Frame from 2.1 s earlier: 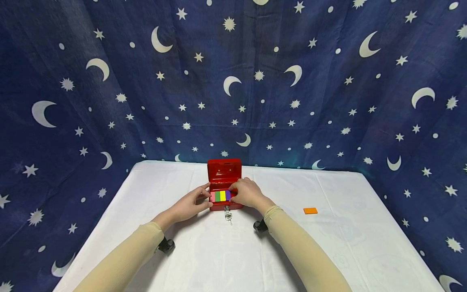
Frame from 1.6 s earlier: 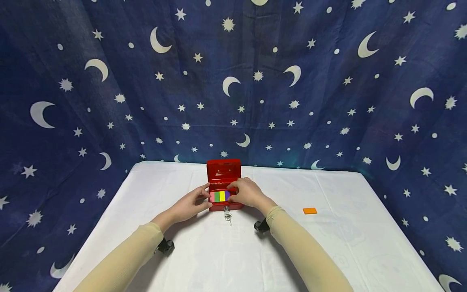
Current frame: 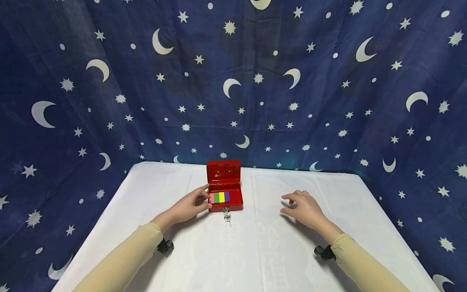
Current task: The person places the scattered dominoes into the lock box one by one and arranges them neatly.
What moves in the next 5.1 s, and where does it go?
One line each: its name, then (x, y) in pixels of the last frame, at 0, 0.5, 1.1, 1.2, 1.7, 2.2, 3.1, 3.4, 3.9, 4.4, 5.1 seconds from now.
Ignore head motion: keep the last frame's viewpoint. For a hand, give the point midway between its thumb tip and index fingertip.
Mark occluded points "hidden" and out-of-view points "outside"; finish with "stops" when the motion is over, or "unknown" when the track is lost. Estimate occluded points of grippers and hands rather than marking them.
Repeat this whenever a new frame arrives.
orange domino: (309, 211) (309, 211) (309, 211) (309, 211) (306, 211) (298, 209) stops
right hand: (284, 205) (301, 210) (313, 216) (313, 216) (310, 214) (301, 210) stops

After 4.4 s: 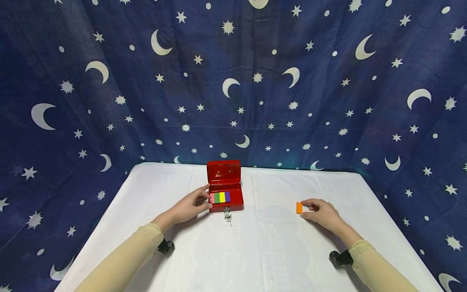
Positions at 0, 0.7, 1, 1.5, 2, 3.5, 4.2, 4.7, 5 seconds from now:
orange domino: (299, 208) (299, 208) (299, 208) (298, 208) (287, 201) (249, 192) (238, 192) (234, 192) (233, 194)
right hand: (303, 211) (303, 211) (303, 211) (301, 210) (290, 203) (252, 194) (240, 193) (236, 195) (236, 196)

